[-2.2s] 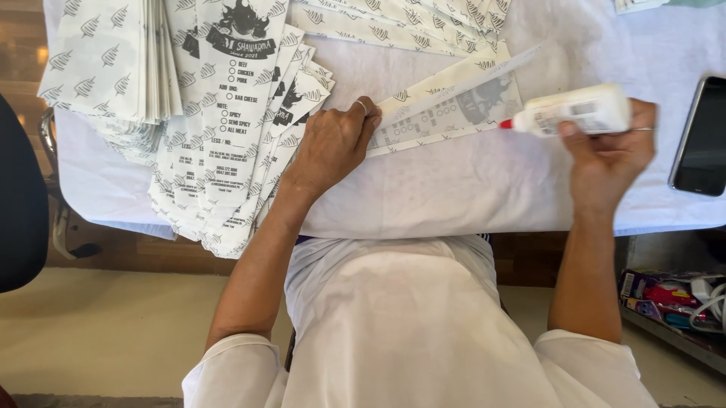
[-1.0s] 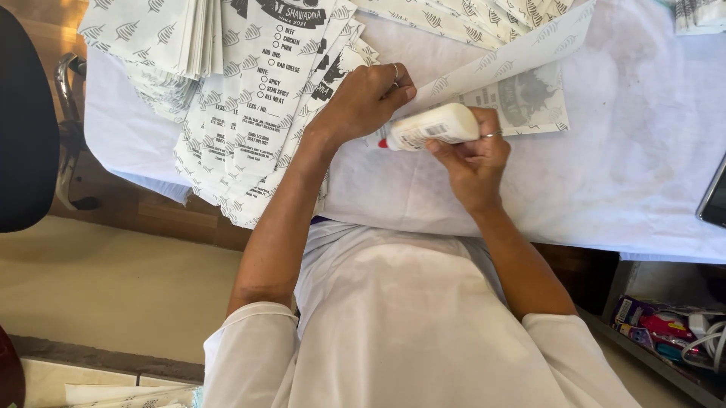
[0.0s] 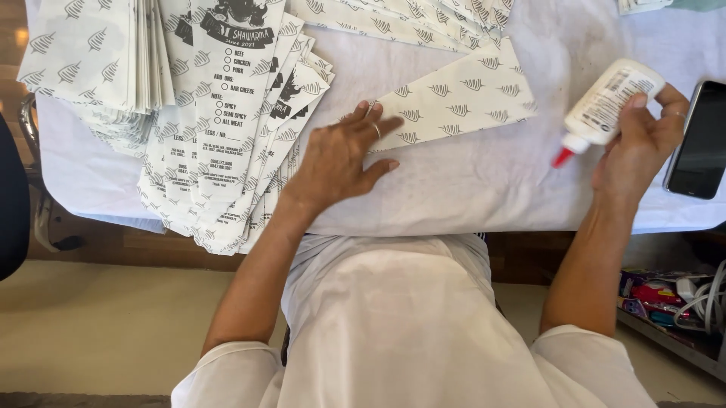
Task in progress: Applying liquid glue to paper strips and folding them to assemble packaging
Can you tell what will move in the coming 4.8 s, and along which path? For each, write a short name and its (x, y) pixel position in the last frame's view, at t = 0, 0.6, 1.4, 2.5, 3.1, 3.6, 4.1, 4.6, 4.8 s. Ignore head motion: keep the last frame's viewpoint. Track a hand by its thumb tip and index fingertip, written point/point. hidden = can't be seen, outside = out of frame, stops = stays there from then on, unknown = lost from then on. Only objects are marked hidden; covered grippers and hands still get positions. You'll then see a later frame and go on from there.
white glue bottle with red tip: (607, 107) (594, 105) (594, 105) (594, 105) (644, 99) (503, 133) (620, 122) (520, 128) (462, 136)
printed shawarma paper sleeve: (445, 104) (436, 98) (428, 104) (210, 108) (211, 102) stops
printed shawarma paper sleeve: hidden hidden hidden (428, 131) (447, 107) (454, 107) (454, 113) (450, 109) (448, 106)
left hand: (397, 159)/(399, 120) (395, 174)/(404, 136) (442, 199)/(420, 133) (275, 119)/(263, 107) (397, 149)/(396, 132) (386, 128)/(388, 123) (386, 126)/(385, 132) (386, 123)/(385, 125) (380, 121)/(382, 116)
right hand: (636, 94)/(648, 92) (392, 192)/(408, 126) (490, 152)/(532, 97) (498, 152)/(492, 126) (617, 121)/(644, 95) (478, 148)/(508, 125) (604, 123)/(634, 114) (506, 139)/(532, 118) (445, 148)/(474, 124)

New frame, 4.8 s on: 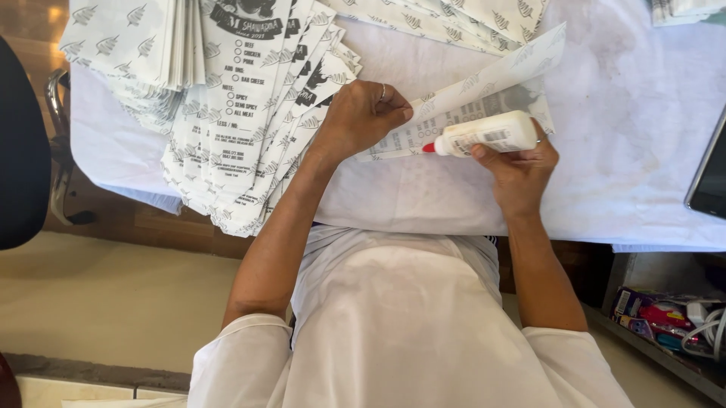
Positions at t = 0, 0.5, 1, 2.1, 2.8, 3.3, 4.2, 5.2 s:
white glue bottle with red tip: (485, 135) (425, 132) (632, 110) (635, 115) stops
printed shawarma paper sleeve: (474, 104) (471, 90) (462, 104) (467, 104) (465, 110) (464, 115) (467, 116) (462, 127)
left hand: (405, 114)/(406, 110) (405, 112)/(404, 118) (394, 160)/(419, 139) (384, 157)/(388, 153) (393, 171)/(400, 156) (393, 156)/(399, 155) (413, 172)/(426, 151) (403, 170)/(415, 155)
right hand: (466, 146)/(498, 124) (415, 147)/(430, 124) (651, 112)/(679, 95) (426, 172)/(439, 118) (522, 130)/(520, 116) (516, 138)/(515, 140) (540, 162)/(559, 140) (530, 159)/(531, 160)

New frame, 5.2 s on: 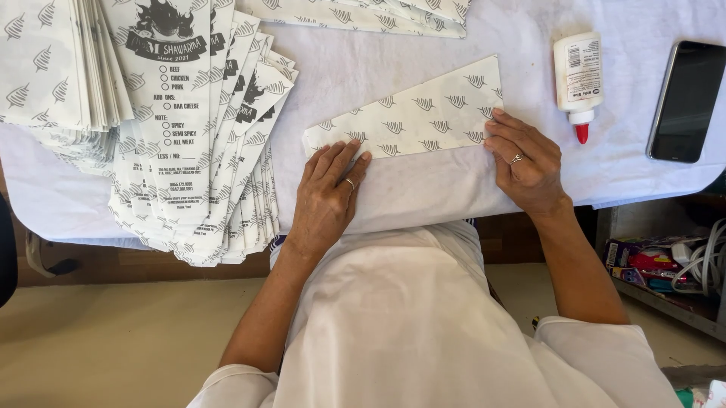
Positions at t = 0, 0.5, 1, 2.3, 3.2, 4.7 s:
white glue bottle with red tip: (579, 79) (579, 79) (579, 79) (579, 79) (579, 79) (613, 104)
printed shawarma paper sleeve: (411, 118) (411, 116) (410, 119) (419, 163) (210, 119) (207, 117)
printed shawarma paper sleeve: hidden hidden hidden outside (425, 105) (445, 106)
left hand: (360, 171)/(369, 154) (388, 186)/(391, 152) (381, 184)/(381, 155) (413, 215)/(420, 156) (248, 110)/(248, 116) (361, 119)/(354, 126)
right hand: (484, 138)/(486, 139) (471, 176)/(471, 141) (438, 137)/(435, 75) (401, 8)/outside (585, 83)/(603, 58) (604, 101)/(639, 106)

